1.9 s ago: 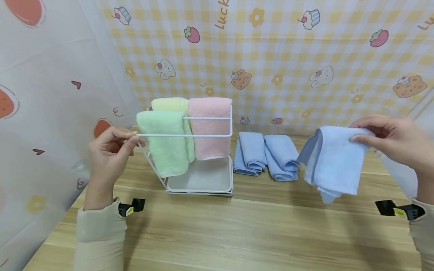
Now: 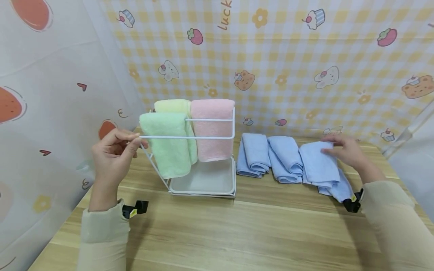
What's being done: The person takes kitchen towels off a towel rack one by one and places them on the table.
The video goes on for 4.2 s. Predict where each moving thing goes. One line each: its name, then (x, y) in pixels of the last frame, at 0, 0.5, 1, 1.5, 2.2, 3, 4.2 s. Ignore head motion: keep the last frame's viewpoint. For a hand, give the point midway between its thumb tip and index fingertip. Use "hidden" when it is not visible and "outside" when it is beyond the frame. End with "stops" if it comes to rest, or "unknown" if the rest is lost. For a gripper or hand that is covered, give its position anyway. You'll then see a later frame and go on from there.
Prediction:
right hand: (320, 145) (323, 147) (327, 143) (300, 136) (245, 114) (178, 117) (172, 122)

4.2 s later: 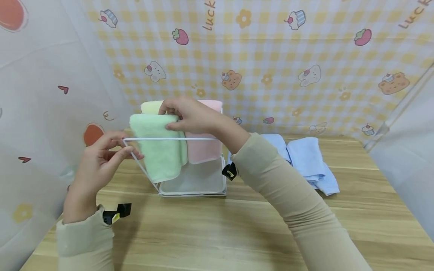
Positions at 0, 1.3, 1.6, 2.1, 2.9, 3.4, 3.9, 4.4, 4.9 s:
light green towel: (161, 146) (161, 137) (167, 134) (181, 126) (200, 110) (216, 94) (232, 87) (259, 87) (270, 116)
right hand: (159, 123) (162, 109) (173, 107) (195, 102) (227, 91) (248, 81) (267, 78) (292, 76) (295, 99)

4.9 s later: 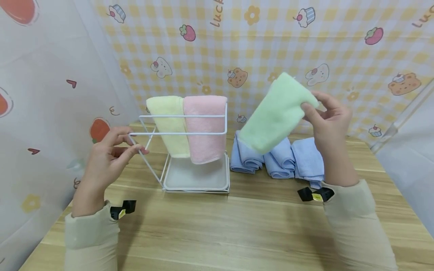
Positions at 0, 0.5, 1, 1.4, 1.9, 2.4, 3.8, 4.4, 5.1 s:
light green towel: (277, 114) (273, 148) (260, 179) (255, 195) (251, 198) (251, 190) (250, 194) stops
right hand: (303, 98) (292, 127) (274, 154) (264, 168) (258, 169) (257, 163) (258, 156) (243, 128) (222, 100)

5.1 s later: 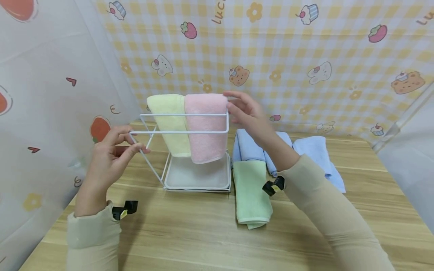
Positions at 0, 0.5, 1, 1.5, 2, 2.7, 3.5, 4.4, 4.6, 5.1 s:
pink towel: (206, 127) (206, 128) (206, 123) (205, 117) (206, 111) (212, 99) (228, 86) (255, 73) (267, 75) (290, 92)
right hand: (224, 99) (213, 99) (211, 99) (214, 95) (218, 90) (230, 81) (254, 74) (289, 71) (301, 71) (318, 84)

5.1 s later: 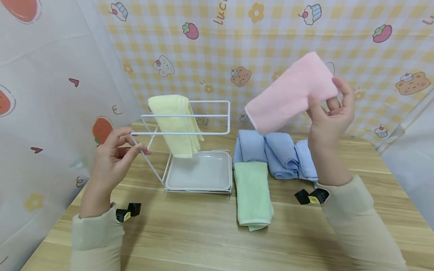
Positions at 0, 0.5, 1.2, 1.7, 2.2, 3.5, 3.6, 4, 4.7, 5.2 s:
pink towel: (292, 93) (304, 125) (308, 179) (295, 188) (289, 192) (288, 201) stops
right hand: (320, 85) (332, 107) (317, 150) (297, 163) (288, 168) (310, 160) (309, 157) (293, 141) (246, 106) (205, 92)

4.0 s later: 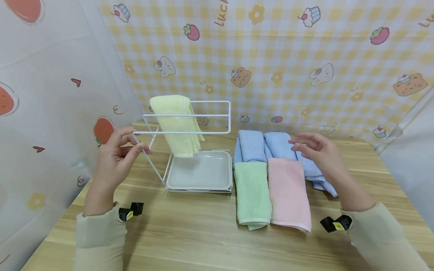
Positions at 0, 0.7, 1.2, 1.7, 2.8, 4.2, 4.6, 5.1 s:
pale yellow towel: (177, 125) (177, 125) (177, 125) (177, 125) (182, 126) (194, 115) (205, 111) (218, 105)
right hand: (293, 140) (246, 106) (207, 92) (181, 96) (174, 103) (194, 88) (210, 83) (232, 79)

